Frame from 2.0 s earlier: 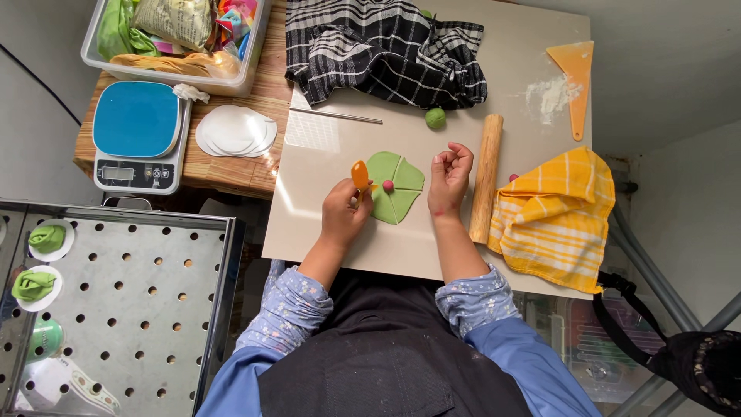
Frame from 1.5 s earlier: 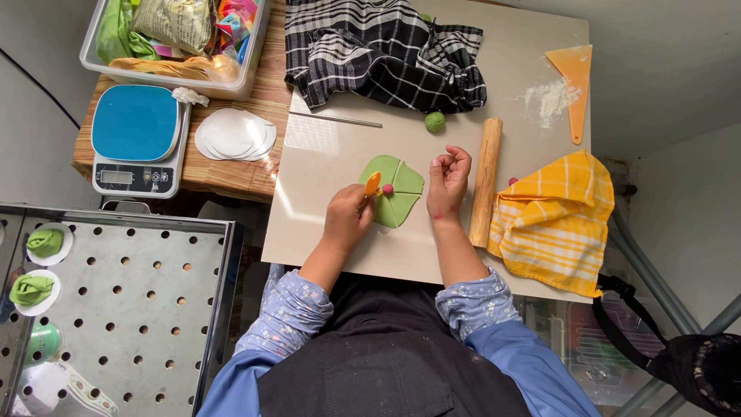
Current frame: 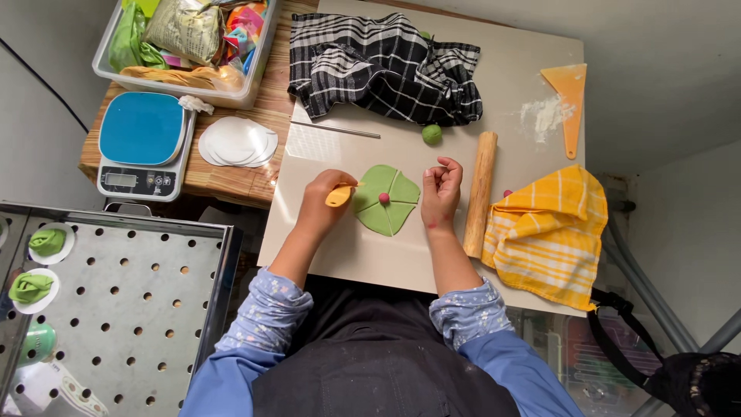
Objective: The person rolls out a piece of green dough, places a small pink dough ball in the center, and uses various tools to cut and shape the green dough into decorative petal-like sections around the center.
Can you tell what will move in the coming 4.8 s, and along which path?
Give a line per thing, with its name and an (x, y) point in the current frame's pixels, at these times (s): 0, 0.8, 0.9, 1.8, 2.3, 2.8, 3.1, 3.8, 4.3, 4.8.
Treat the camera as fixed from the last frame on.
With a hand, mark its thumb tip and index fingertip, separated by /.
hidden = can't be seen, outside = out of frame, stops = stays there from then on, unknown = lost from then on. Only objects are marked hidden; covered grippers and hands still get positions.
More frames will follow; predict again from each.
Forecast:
small orange plastic scraper: (343, 193) (371, 183) (371, 183) (321, 144) (328, 155) stops
thin metal rod: (335, 129) (335, 129) (335, 129) (335, 129) (335, 129) (337, 120) (386, 172) (384, 198) (384, 209) (382, 209)
left hand: (354, 189)/(355, 182) (377, 189)/(372, 175) (377, 188)/(372, 178) (319, 158)/(314, 138) (324, 137)/(324, 120) (321, 129)/(317, 127) (356, 180)/(353, 176) (356, 202)/(358, 199) (359, 209)/(356, 208) (351, 201)/(348, 197)
right hand: (430, 172)/(441, 160) (426, 171)/(435, 159) (425, 170)/(435, 159) (426, 171)/(436, 159) (425, 168)/(434, 157) (424, 167)/(433, 157) (431, 164)/(432, 157) (408, 180)/(407, 185) (407, 202)/(410, 203) (405, 207)/(411, 205)

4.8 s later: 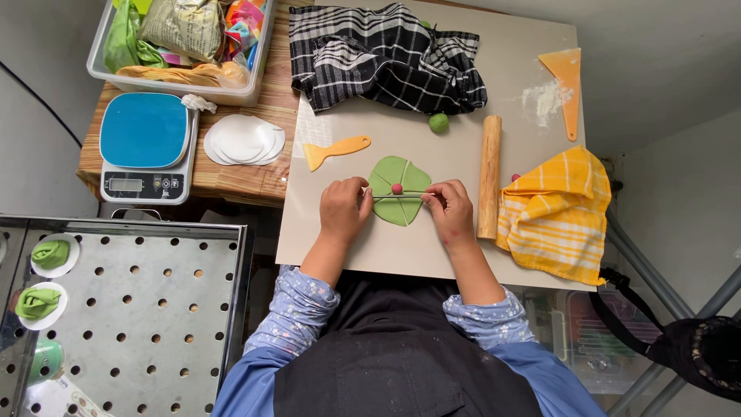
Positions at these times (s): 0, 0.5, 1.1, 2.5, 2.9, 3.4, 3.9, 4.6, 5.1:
left hand: (368, 191)/(364, 188) (368, 192)/(363, 185) (366, 194)/(366, 190) (355, 197)/(364, 190) (360, 209)/(365, 185) (359, 226)/(363, 195) (359, 228)/(361, 196) (370, 233)/(364, 192) (368, 243)/(365, 202)
right hand: (423, 194)/(428, 192) (420, 195)/(427, 192) (424, 193)/(426, 192) (423, 195)/(424, 192) (425, 207)/(418, 190) (417, 226)/(419, 198) (409, 231)/(420, 202) (392, 240)/(417, 197) unknown

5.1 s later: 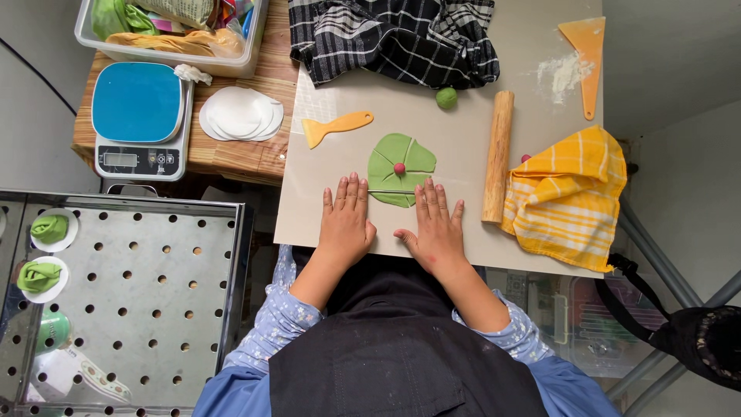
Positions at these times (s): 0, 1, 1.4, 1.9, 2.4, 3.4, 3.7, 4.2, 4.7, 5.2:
thin metal rod: (396, 192) (398, 197) (397, 202) (396, 209) (396, 216) (399, 221) (400, 221) (399, 223) (399, 228) (412, 194)
wooden rolling pin: (498, 156) (498, 156) (498, 156) (498, 156) (498, 156) (502, 147) (500, 128) (515, 84) stops
left hand: (366, 225)/(364, 182) (375, 215)/(368, 172) (374, 225)/(367, 179) (373, 238)/(369, 193) (372, 252)/(369, 206) (379, 255)/(371, 220) (382, 255)/(371, 219) (374, 248)/(371, 221) (368, 239)/(369, 229) (381, 226)/(384, 219)

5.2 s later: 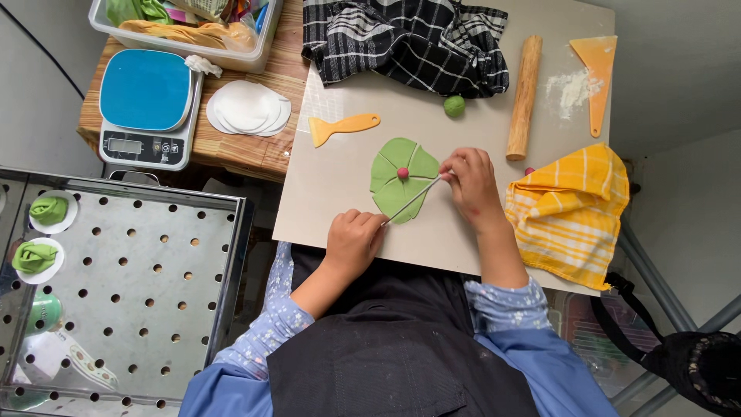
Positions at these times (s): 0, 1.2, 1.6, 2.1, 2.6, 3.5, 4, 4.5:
thin metal rod: (413, 199) (403, 190) (402, 188) (404, 187) (409, 190) (411, 194) stops
left hand: (381, 229)/(384, 223) (372, 216)/(378, 205) (374, 216)/(377, 201) (372, 218)/(381, 202) (373, 224)/(384, 210) stops
right hand: (438, 175)/(445, 171) (425, 169)/(426, 165) (415, 189)/(419, 155) (405, 218)/(416, 170) (411, 229)/(424, 180) (407, 239)/(424, 185) (396, 230)/(413, 176) (396, 243)/(417, 185)

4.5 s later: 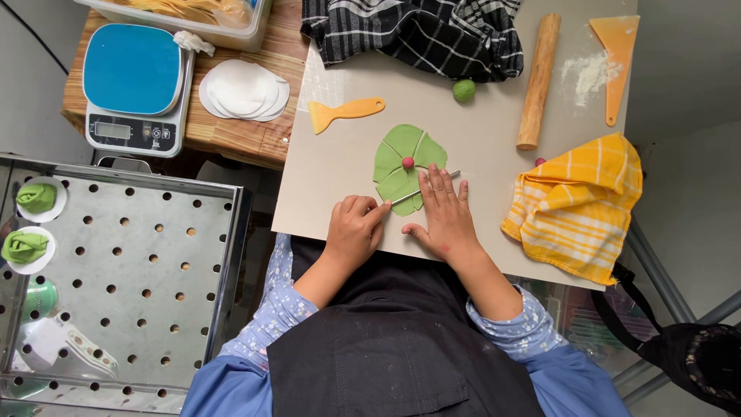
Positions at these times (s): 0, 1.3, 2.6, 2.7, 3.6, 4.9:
thin metal rod: (418, 191) (421, 199) (429, 232) (451, 205) (458, 152) (457, 153)
left hand: (377, 217)/(387, 207) (377, 218)/(389, 212) (381, 222)/(388, 217) (386, 222)/(389, 217) (403, 213)/(400, 210) (405, 207)/(403, 209)
right hand: (399, 236)/(421, 176) (400, 243)/(421, 187) (439, 228)/(445, 224) (460, 211)/(463, 209) (463, 180)/(468, 172) (459, 181)/(464, 174)

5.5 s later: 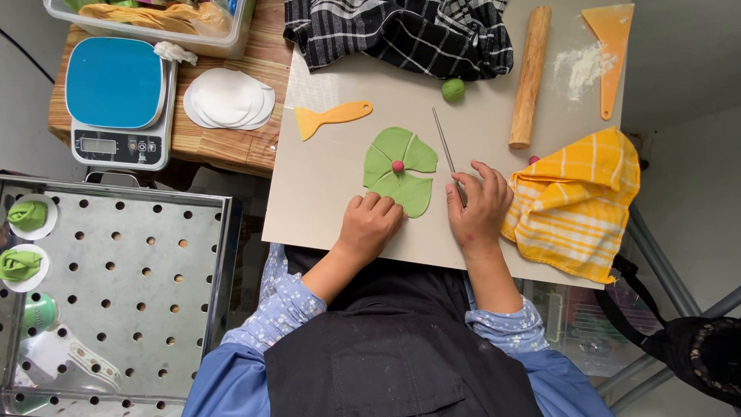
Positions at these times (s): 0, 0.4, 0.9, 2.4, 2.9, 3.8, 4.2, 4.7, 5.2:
left hand: (397, 210)/(393, 215) (398, 212)/(395, 217) (397, 203)/(395, 201) (382, 175)/(386, 164) (383, 171)/(392, 163) (381, 173)/(391, 162) stops
right hand: (451, 184)/(456, 178) (452, 185)/(457, 179) (409, 211)/(414, 187) (401, 184)/(403, 179) (397, 188)/(399, 181) (409, 169)/(410, 166) (411, 169)/(410, 165) (414, 170)/(410, 164) (408, 174)/(411, 165)

